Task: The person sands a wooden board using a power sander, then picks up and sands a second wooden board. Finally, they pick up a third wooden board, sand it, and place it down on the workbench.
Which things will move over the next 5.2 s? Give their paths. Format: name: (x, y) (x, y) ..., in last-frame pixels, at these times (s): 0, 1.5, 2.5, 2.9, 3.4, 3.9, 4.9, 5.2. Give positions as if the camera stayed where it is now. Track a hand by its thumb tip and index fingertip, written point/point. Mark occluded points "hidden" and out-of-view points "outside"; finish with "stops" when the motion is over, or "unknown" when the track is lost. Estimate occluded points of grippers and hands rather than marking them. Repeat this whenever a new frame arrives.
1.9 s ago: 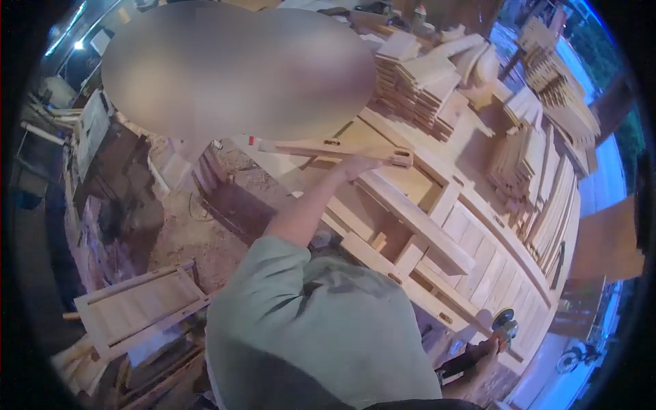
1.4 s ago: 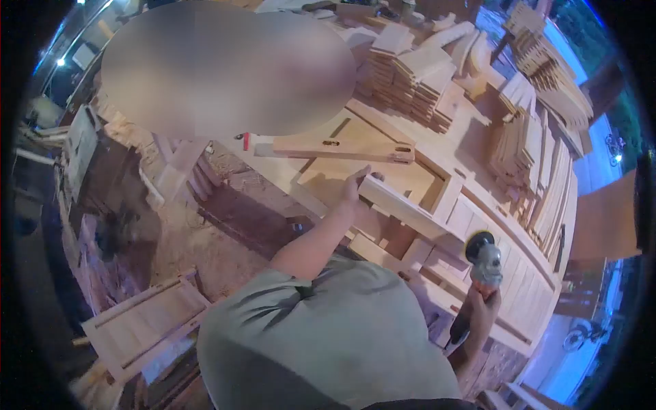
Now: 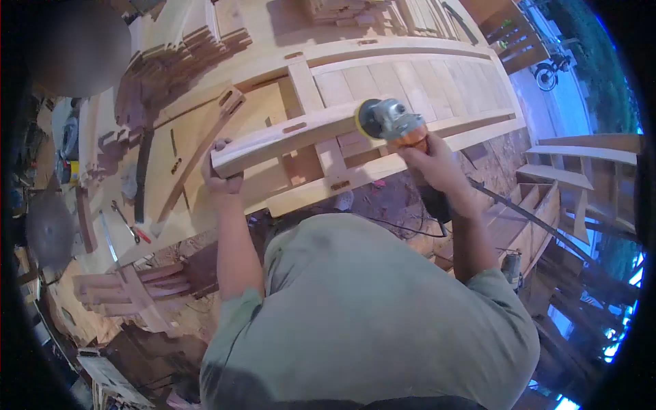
angle grinder with yellow sanding disc: (410, 141) (294, 182) (467, 134) (461, 160) (379, 166) (290, 182) (446, 126) (459, 139)
curved wooden board with mortises: (294, 136) (324, 125) (307, 125) (246, 147) (299, 125) (300, 121) (303, 123) (222, 145)
left hand: (209, 157)/(213, 145) (208, 138)/(229, 138) (189, 152)/(206, 140) (158, 206)/(169, 183) (191, 155)/(204, 142) (193, 141)/(214, 131) (194, 151)/(204, 143) (127, 190)/(137, 164)
right hand: (400, 154)/(401, 144) (295, 207)/(304, 172) (465, 127)/(458, 132) (462, 157)/(455, 153) (376, 183)/(373, 160) (291, 211)/(292, 172) (440, 122)/(437, 120) (468, 126)/(464, 117)

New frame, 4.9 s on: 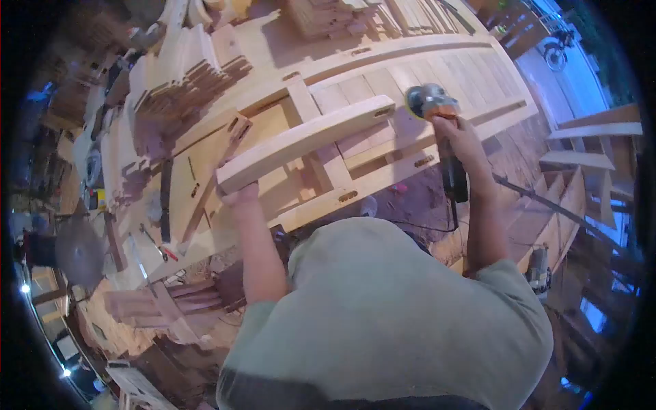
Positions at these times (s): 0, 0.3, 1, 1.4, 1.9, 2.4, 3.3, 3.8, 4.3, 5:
angle grinder with yellow sanding disc: (444, 125) (463, 135) (459, 145) (473, 170) (456, 166) (462, 183) (450, 141) (425, 140) (362, 159) (400, 138)
curved wooden board with mortises: (304, 140) (243, 157) (308, 81) (225, 176) (190, 171) stops
curved wooden board with mortises, darker: (213, 176) (213, 176) (213, 176) (213, 176) (213, 176) (213, 176) (348, 135) (374, 130) (387, 129) (382, 138)
left hand: (210, 175)/(217, 167) (151, 213)/(158, 192) (298, 130)/(289, 118) (224, 200)/(214, 192) (187, 184)/(179, 181) (220, 183)/(201, 177) (300, 171)/(291, 154) (289, 150)/(306, 146) (281, 155)/(303, 151) (288, 139)/(312, 145)
right hand: (436, 121)/(436, 119) (470, 121)/(466, 112) (470, 143)/(457, 130) (480, 167)/(467, 153) (471, 163)/(453, 151) (480, 179)/(466, 164) (442, 148)/(444, 138) (415, 145)/(416, 140) (352, 172)/(359, 157) (390, 148)/(394, 137)

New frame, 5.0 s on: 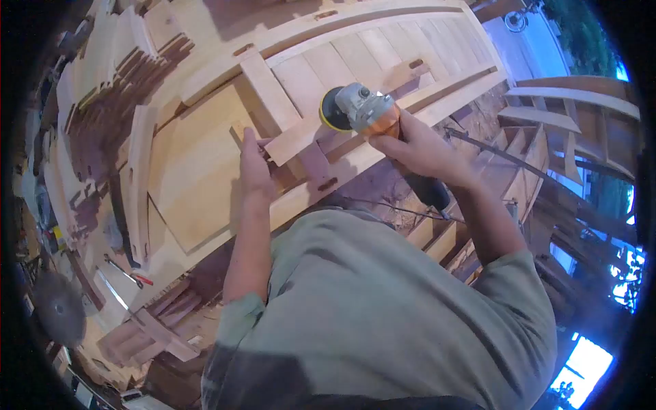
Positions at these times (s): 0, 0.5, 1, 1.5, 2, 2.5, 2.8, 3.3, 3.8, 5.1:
angle grinder with yellow sanding disc: (385, 127) (436, 95) (454, 82) (439, 97) (456, 89) (425, 110) (386, 133) (330, 168) (351, 156) (440, 98)
curved wooden board with mortises, darker: (345, 113) (358, 105) (359, 104) (358, 106) (357, 106) (355, 108) (348, 115) (339, 122) (350, 114) (352, 108)
left hand: (245, 133)/(273, 133) (267, 125)/(278, 136) (265, 127)/(276, 137) (264, 129)/(274, 138) (265, 131)/(275, 136) (252, 132)/(275, 131) (241, 150)/(263, 137) (244, 151)/(262, 147) (241, 153)/(263, 142) (257, 132)/(269, 135)
right hand: (376, 141)/(376, 124) (429, 101)/(426, 95) (444, 82)/(444, 89) (432, 105)/(428, 101) (447, 86)/(447, 94) (415, 118)/(412, 113) (376, 144)/(374, 130) (323, 188)/(333, 162) (348, 173)/(350, 147) (436, 104)/(432, 104)

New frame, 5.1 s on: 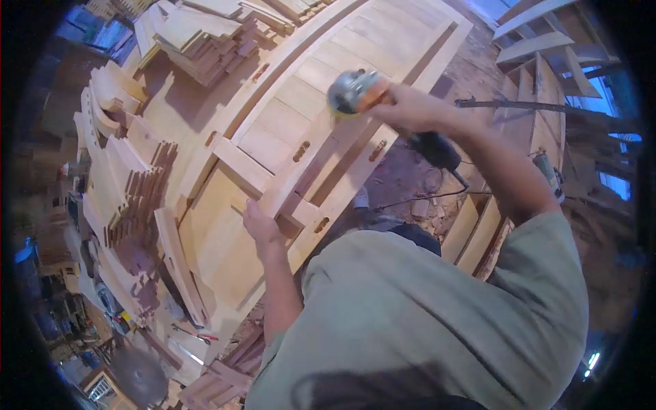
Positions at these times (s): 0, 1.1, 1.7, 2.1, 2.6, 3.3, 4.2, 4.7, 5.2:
angle grinder with yellow sanding disc: (379, 102) (302, 196) (295, 201) (334, 144) (399, 75) (315, 164) (358, 141) (439, 99) (368, 138)
left hand: (247, 202)/(261, 199) (236, 219)/(252, 205) (231, 221)/(258, 207) (245, 196)/(257, 195) (248, 198)/(259, 196) (236, 202)/(257, 195) (243, 209)/(256, 202) (269, 219)/(259, 212) (242, 212)/(259, 196)
right hand: (373, 114)/(379, 111) (298, 217)/(301, 196) (295, 221)/(296, 192) (326, 163)/(327, 146) (385, 83)/(397, 89) (310, 182)/(310, 160) (349, 162)/(359, 151) (429, 87)/(424, 86) (361, 148)/(362, 141)

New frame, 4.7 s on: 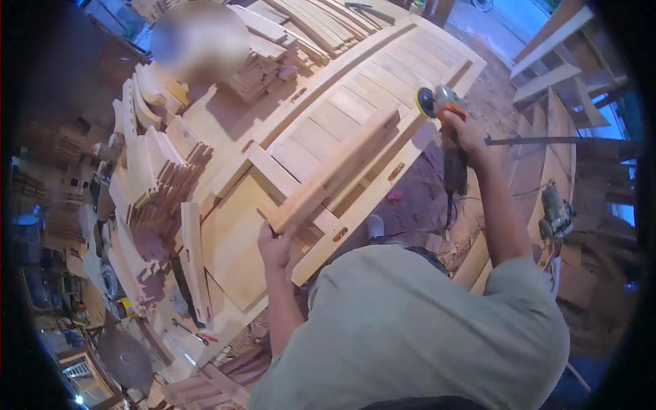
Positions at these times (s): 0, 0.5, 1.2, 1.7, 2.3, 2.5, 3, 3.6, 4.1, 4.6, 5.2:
angle grinder with yellow sanding disc: (452, 125) (390, 152) (315, 217) (353, 167) (406, 108) (418, 105) (383, 146) (420, 113) (360, 172) (327, 209) (360, 177)
left hand: (292, 224)/(283, 218) (270, 212)/(287, 202) (268, 220)/(290, 215) (272, 205)/(288, 202) (280, 198)/(290, 203) (281, 197)/(292, 204) (285, 200)/(287, 203) (283, 200)/(287, 204) (262, 216)/(289, 208) (261, 215)/(285, 208) (258, 215)/(283, 209)
right hand: (443, 113)/(439, 114) (384, 160)/(385, 156) (312, 231)/(321, 210) (349, 181)/(351, 168) (397, 117)/(398, 116) (407, 107)/(412, 111) (383, 154)/(384, 147) (409, 113)/(414, 118) (353, 185)/(356, 172) (319, 228)/(333, 207) (353, 195)/(357, 176)

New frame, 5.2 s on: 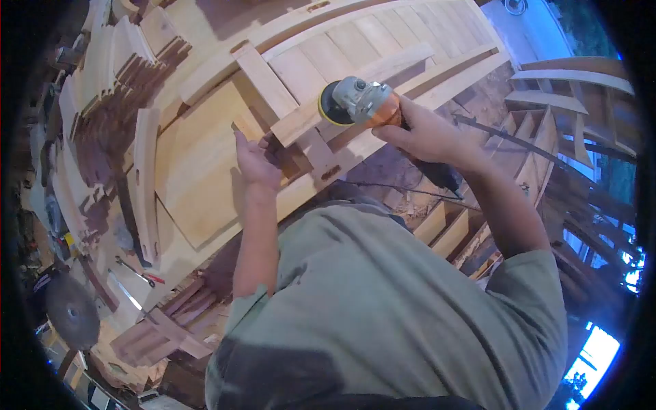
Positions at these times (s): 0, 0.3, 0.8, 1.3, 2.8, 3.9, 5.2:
angle grinder with yellow sanding disc: (387, 115) (415, 97) (458, 74) (431, 91) (343, 127) (378, 104) (489, 81)
curved wooden board with mortises, darker: (352, 92) (351, 91) (344, 95) (349, 89) (351, 87) (354, 85) (356, 79)
left hand: (236, 132)/(268, 129) (266, 116)/(273, 120) (263, 115)/(274, 118) (263, 114)/(278, 116) (238, 131)/(271, 127) (240, 128)/(267, 119) (280, 118)/(277, 124)
right hand: (378, 132)/(380, 111) (407, 109)/(404, 92) (449, 73)/(448, 76) (427, 92)/(425, 88) (334, 148)/(341, 126) (369, 124)/(372, 102) (482, 68)/(475, 69)

